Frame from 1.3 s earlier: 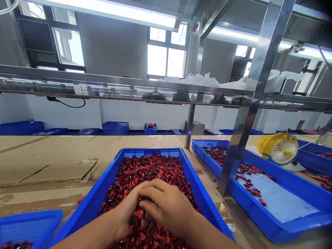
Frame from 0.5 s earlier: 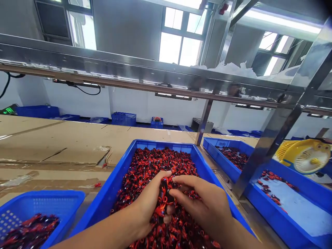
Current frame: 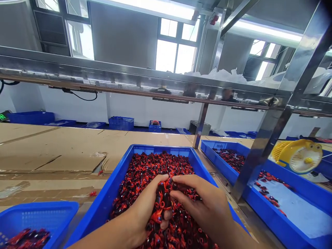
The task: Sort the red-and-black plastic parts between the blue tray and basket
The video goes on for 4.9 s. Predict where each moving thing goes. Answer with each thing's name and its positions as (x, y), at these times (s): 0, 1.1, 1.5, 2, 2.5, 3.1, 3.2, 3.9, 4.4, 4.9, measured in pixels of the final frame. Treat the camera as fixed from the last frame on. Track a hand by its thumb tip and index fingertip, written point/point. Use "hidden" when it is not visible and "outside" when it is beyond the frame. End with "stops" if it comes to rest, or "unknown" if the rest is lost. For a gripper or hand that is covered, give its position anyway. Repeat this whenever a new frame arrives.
handful of red-and-black plastic parts: (162, 202) (165, 205) (163, 205) (163, 207) (163, 207) (163, 205) (163, 205) (162, 215) (162, 213) (162, 208)
left hand: (167, 175)/(171, 197) (170, 180)/(174, 198) (168, 179)/(174, 202) (170, 179)/(175, 196) (170, 180)/(177, 200) (170, 177)/(175, 196) (170, 176)/(175, 196) (175, 183)/(175, 204) (174, 184)/(175, 202) (173, 181)/(174, 197)
right hand: (173, 195)/(171, 182) (190, 165)/(184, 168) (174, 192)/(170, 188) (191, 190)/(186, 186) (175, 198)/(174, 195) (170, 198)/(169, 191) (170, 196)/(168, 189) (168, 205)/(166, 186) (171, 198)/(168, 196) (176, 187)/(173, 189)

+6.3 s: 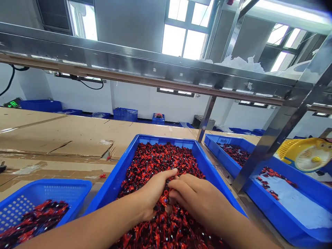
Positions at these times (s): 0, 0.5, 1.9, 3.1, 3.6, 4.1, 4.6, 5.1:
handful of red-and-black plastic parts: (165, 197) (167, 190) (168, 197) hidden hidden hidden (148, 181) (151, 175)
left hand: (177, 168)/(176, 189) (175, 165)/(178, 181) (177, 171)/(179, 190) unknown
right hand: (173, 195)/(170, 192) (174, 192)/(176, 187) (178, 191)/(172, 184) (20, 214)/(12, 222) (122, 173)/(117, 167) (150, 186)/(143, 168) (154, 183)/(148, 177) (156, 181)/(149, 175)

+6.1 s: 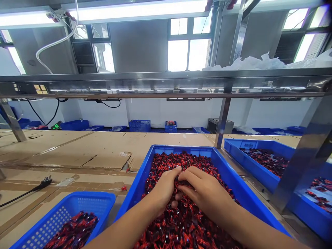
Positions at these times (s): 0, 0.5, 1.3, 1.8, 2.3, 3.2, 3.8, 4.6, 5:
handful of red-and-black plastic parts: (176, 188) (175, 182) (175, 184) (177, 185) (176, 188) (176, 183) (175, 182) (170, 184) (173, 183)
few red-and-black plastic parts: hidden hidden (202, 177) (198, 176) (198, 182) (190, 182) (185, 182) (186, 186) (200, 188)
left hand: (182, 167)/(182, 181) (177, 161)/(182, 172) (178, 163)/(182, 175) (179, 164)/(185, 180) (180, 164)/(186, 179) (178, 164)/(185, 184) (173, 159)/(181, 177) (167, 162)/(176, 182) (170, 161)/(177, 181)
right hand: (182, 186)/(178, 183) (187, 163)/(182, 161) (197, 156)/(196, 171) (200, 159)/(192, 170) (196, 161)/(191, 176) (177, 197)/(176, 188) (185, 188)/(183, 181) (190, 189)/(183, 182) (193, 174)/(187, 179)

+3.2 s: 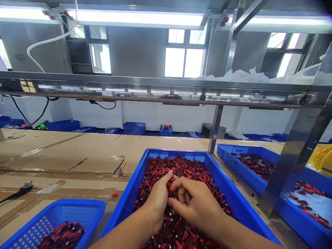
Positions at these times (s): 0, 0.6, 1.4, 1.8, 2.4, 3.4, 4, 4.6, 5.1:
handful of red-and-black plastic parts: (171, 188) (170, 188) (165, 190) (168, 189) (174, 196) (176, 198) (175, 196) (172, 193) (170, 192)
few red-and-black plastic parts: (185, 187) (180, 187) (181, 192) (195, 193) (184, 184) (199, 186) (198, 185) (204, 202) (198, 193)
left hand: (173, 169)/(180, 189) (169, 164)/(177, 182) (163, 167)/(171, 188) (166, 166)/(172, 186) (174, 168)/(179, 187) (169, 164)/(181, 187) (173, 164)/(178, 191) (171, 165)/(178, 183) (170, 165)/(175, 179)
right hand: (172, 203)/(171, 194) (180, 194)/(178, 187) (185, 195)/(179, 188) (188, 179)/(182, 184) (187, 178)/(184, 185) (188, 167)/(186, 172) (178, 190)/(179, 176) (182, 179)/(182, 185) (175, 196)/(169, 188)

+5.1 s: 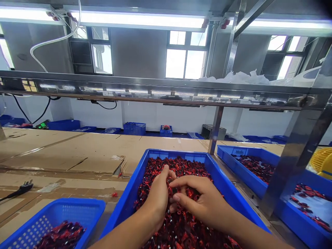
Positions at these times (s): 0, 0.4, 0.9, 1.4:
few red-and-black plastic parts: (199, 193) (195, 187) hidden hidden
right hand: (175, 196)/(170, 188) (188, 173)/(182, 179) (176, 194)/(170, 182) (174, 200)/(173, 195)

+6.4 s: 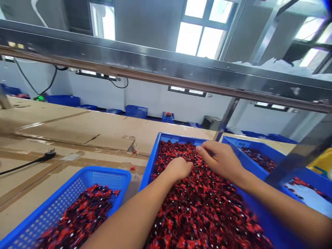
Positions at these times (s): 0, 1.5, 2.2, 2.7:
handful of red-and-black plastic parts: hidden (211, 178) (209, 186) (202, 169)
right hand: (197, 151)/(201, 160) (212, 179)/(207, 168) (221, 165)/(219, 155) (227, 163)/(226, 156)

